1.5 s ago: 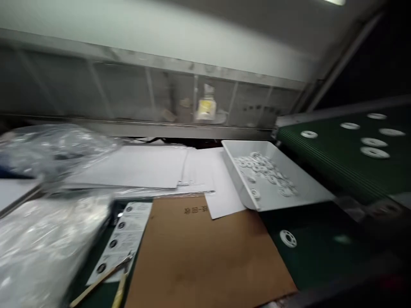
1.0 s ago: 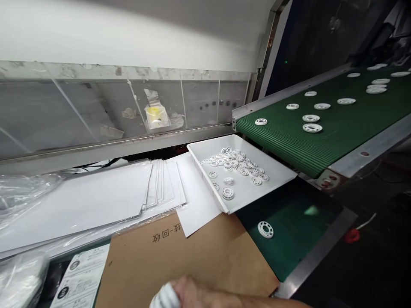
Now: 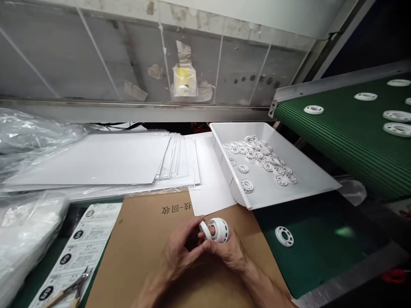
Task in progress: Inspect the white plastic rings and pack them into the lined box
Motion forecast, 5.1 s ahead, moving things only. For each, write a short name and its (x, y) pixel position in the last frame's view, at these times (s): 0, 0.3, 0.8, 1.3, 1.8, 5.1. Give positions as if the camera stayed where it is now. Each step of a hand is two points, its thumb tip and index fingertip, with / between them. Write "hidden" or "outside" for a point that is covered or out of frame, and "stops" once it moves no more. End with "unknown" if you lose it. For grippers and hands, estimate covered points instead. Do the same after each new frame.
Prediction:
white plastic ring: (205, 231) (202, 234) (200, 235) (203, 240) (201, 241) hidden
left hand: (203, 242)/(202, 217) (200, 245)/(201, 222) (197, 242)/(202, 230) (204, 260)/(201, 224) (205, 260)/(202, 226) unknown
right hand: (202, 247)/(199, 237) (199, 250)/(197, 237) (210, 232)/(206, 228) (210, 231)/(211, 235) (208, 237)/(206, 240) unknown

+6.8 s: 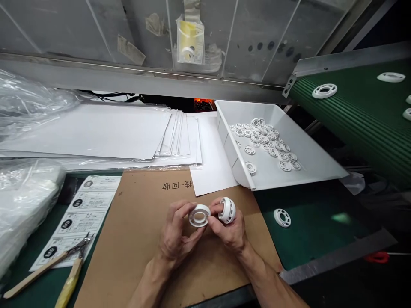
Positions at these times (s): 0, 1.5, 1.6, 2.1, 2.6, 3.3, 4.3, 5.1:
stack of white plastic rings: (227, 210) (228, 215) (228, 215) (227, 215) (231, 212) (227, 211) hidden (207, 239)
white plastic ring: (200, 216) (203, 221) (203, 221) (205, 223) (204, 218) (207, 223) (190, 268) (194, 272)
left hand: (198, 219)/(196, 205) (202, 232)/(200, 222) (203, 233)/(200, 222) (205, 233)/(202, 221) (201, 223)/(198, 214) (207, 230)/(206, 215) (205, 282)/(190, 258) (184, 260)/(192, 251)
right hand: (209, 219)/(208, 218) (212, 224)/(207, 226) (211, 226)/(207, 227) (206, 234)/(207, 229) (211, 221)/(210, 214) (214, 217)/(207, 216) unknown

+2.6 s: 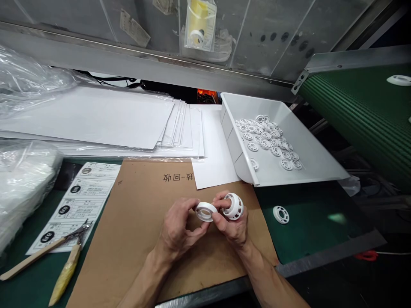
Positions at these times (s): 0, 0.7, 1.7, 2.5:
stack of white plastic rings: (233, 206) (229, 205) hidden (208, 231)
white plastic ring: (205, 211) (208, 216) (191, 259) (195, 263)
left hand: (202, 216)/(200, 206) (208, 223)/(208, 208) (206, 272)/(191, 250) (186, 251)/(193, 242)

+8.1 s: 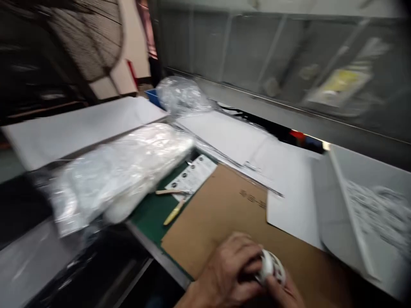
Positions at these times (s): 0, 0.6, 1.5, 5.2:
stack of white plastic rings: (273, 269) (291, 259) (283, 259) hidden
white plastic ring: hidden (256, 252) (259, 262) hidden
left hand: (273, 289)/(269, 254) (251, 255)/(254, 239) (270, 285)/(256, 252) unknown
right hand: (268, 277)/(254, 267) (265, 257)/(262, 255) (272, 258)/(263, 273) unknown

